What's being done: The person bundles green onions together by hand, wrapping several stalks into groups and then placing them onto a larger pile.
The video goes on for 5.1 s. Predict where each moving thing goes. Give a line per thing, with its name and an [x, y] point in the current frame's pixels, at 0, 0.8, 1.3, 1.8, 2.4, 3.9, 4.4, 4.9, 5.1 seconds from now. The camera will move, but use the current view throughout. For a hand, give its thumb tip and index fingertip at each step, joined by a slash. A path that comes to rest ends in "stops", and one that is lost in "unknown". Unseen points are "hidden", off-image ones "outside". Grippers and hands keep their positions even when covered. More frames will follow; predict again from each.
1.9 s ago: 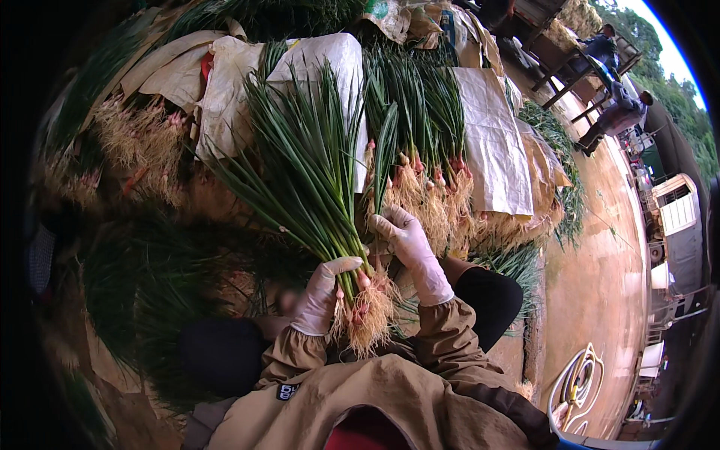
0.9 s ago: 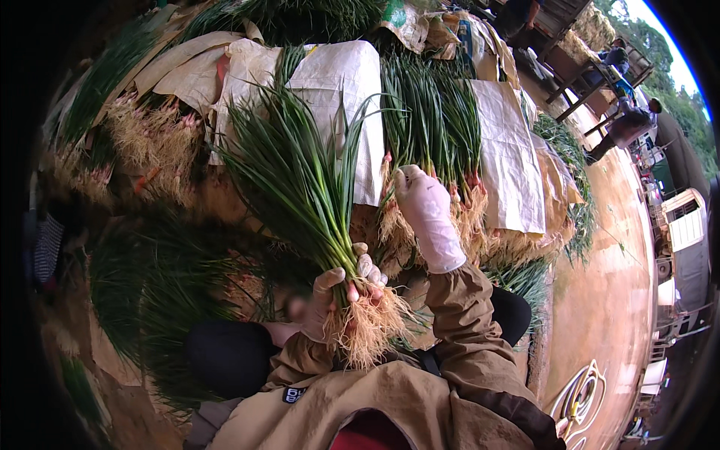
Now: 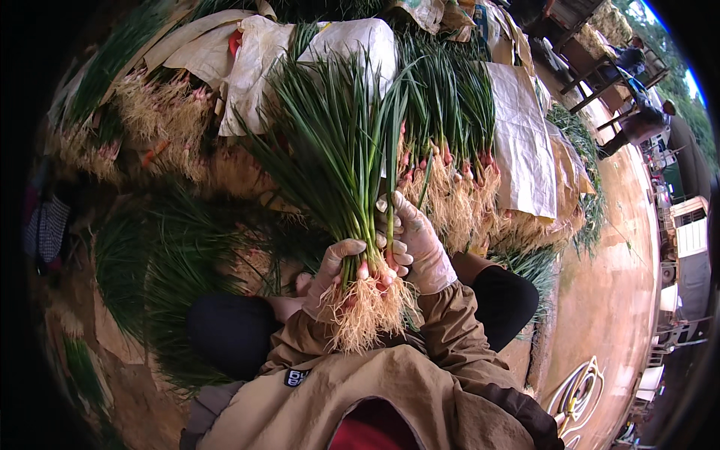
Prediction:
bunch of green onions: [347, 200] [338, 194] [341, 198] [346, 199] [341, 192] [325, 195] [331, 192] [337, 200] [341, 198]
left hand: [362, 241]/[387, 244] [338, 236]/[382, 218] [371, 241]/[384, 236] [358, 246]/[380, 244] [348, 247]/[378, 230] [334, 253]/[361, 221] [361, 242]/[380, 228] [357, 247]/[381, 235] [358, 242]/[376, 247]
right hand: [399, 195]/[382, 208] [397, 211]/[404, 206] [394, 214]/[400, 210] [396, 197]/[381, 209] [384, 253]/[391, 244] [404, 227]/[414, 221] [394, 203]/[396, 205] [391, 192]/[376, 201] [378, 207]/[382, 205]

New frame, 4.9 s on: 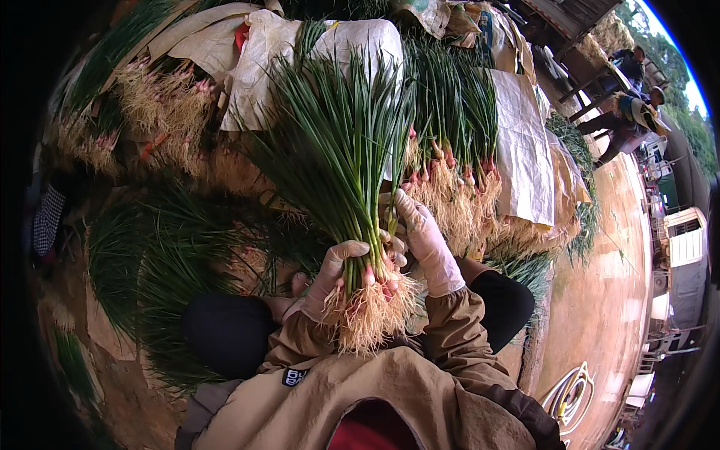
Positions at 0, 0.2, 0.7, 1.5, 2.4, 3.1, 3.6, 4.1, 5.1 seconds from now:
left hand: [365, 249]/[389, 238] [365, 243]/[383, 249] [334, 243]/[374, 219] [371, 245]/[385, 240] [373, 251]/[385, 257] [377, 249]/[394, 242] [349, 251]/[383, 226] [352, 242]/[377, 225] [351, 251]/[384, 226]
right hand: [399, 195]/[383, 203] [385, 209]/[389, 207] [399, 198]/[408, 206] [394, 215]/[392, 211] [396, 209]/[400, 209] [434, 198]/[428, 204] [420, 168]/[424, 184] [414, 173]/[412, 185] [398, 246]/[405, 241]

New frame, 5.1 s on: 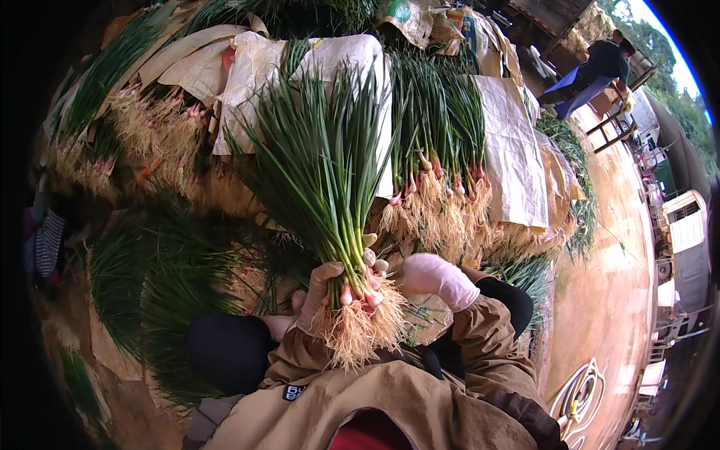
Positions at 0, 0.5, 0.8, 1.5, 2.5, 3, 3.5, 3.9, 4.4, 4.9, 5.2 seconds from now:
bunch of green onions: [332, 216] [338, 210] [342, 211] [344, 214] [350, 211] [330, 212] [338, 212] [346, 218] [345, 215] [344, 214] [339, 217]
left hand: [342, 267]/[374, 241] [353, 256]/[375, 244] [354, 259]/[382, 257] [358, 262]/[377, 260] [366, 256]/[385, 258] [331, 268]/[369, 239] [355, 258]/[380, 241] [362, 260]/[384, 246] [352, 261]/[378, 247] [342, 262]/[374, 247] [341, 262]/[379, 237]
right hand: [391, 259]/[399, 254] [382, 224]/[379, 226] [374, 222]/[377, 223] [381, 222]/[382, 225] [389, 219]/[384, 220] [393, 233]/[398, 234] [413, 217]/[405, 215] [399, 199]/[389, 201] [397, 202]/[389, 212] [405, 275]/[397, 276] [426, 231]/[434, 226]

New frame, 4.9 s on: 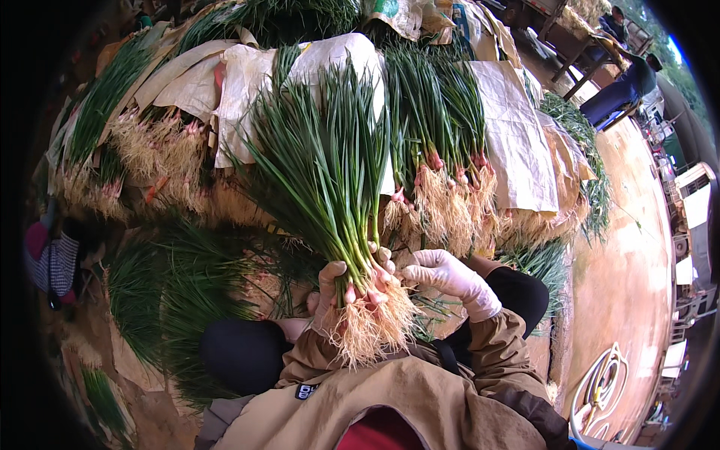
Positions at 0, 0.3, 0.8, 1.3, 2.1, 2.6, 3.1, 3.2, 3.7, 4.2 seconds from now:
bunch of green onions: [340, 216] [335, 218] [337, 213] [353, 219] [345, 223] [328, 211] [321, 213] [326, 201] [367, 186] [272, 210]
left hand: [342, 263]/[374, 245] [340, 263]/[378, 235] [344, 262]/[378, 243] [361, 262]/[392, 253] [337, 265]/[384, 251] [359, 268]/[390, 255] [338, 262]/[375, 249] [334, 259]/[373, 248] [400, 192]/[434, 183] [371, 254]/[391, 199]
right hand: [408, 271]/[402, 272] [429, 224]/[438, 218] [444, 154]/[446, 167] [406, 215]/[402, 219] [434, 248]/[426, 264] [410, 212]/[414, 215] [412, 222]/[405, 223] [418, 236]/[416, 233] [383, 290]/[382, 241] [442, 269]/[434, 273]

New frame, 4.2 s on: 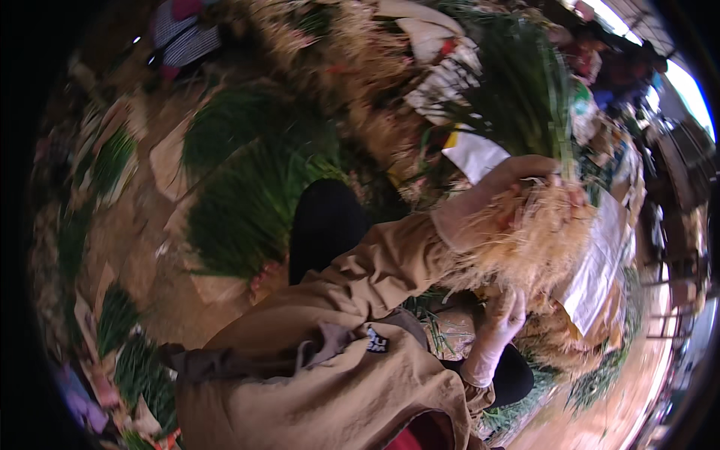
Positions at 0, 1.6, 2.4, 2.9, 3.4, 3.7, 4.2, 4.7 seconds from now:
bunch of green onions: [529, 146] [238, 242] [245, 214] stops
bunch of green onions: [315, 146] [315, 146] [315, 146] [315, 146] [315, 146] [315, 146] [315, 146] [331, 148]
left hand: [529, 214]/[550, 202] [259, 272]/[258, 272] [318, 189]/[314, 186] [346, 180]/[335, 181] [342, 184]/[340, 187] [346, 180]/[347, 171] [337, 185]/[343, 185] [334, 197]/[313, 196]
right hand: [511, 289]/[502, 289] [379, 251]/[379, 249] [387, 228]/[392, 227] [367, 203]/[371, 188] [367, 218]/[365, 208] [368, 205]/[373, 204] [392, 260]/[395, 257] [364, 213]/[369, 211]

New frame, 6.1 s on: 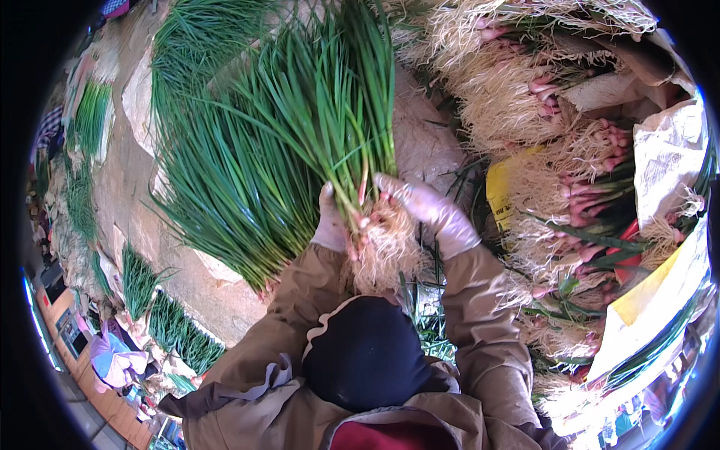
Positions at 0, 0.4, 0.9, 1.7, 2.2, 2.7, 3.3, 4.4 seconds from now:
bunch of green onions: [351, 152] [366, 132] [363, 130] [356, 158] [362, 152] [374, 150] [377, 142] [358, 173]
left hand: [329, 180]/[362, 178] [347, 154]/[405, 146] [354, 151]/[396, 138] [346, 190]/[386, 188] [343, 176]/[402, 163] [372, 169]/[413, 166] [390, 149]/[417, 141] [374, 196]/[398, 196]
right hand: [378, 178]/[373, 191] [422, 200]/[428, 166] [439, 275]/[438, 267] [398, 184]/[401, 167] [491, 242]/[483, 205] [448, 258]/[445, 229] [454, 307]/[453, 302] [448, 220]/[449, 197]

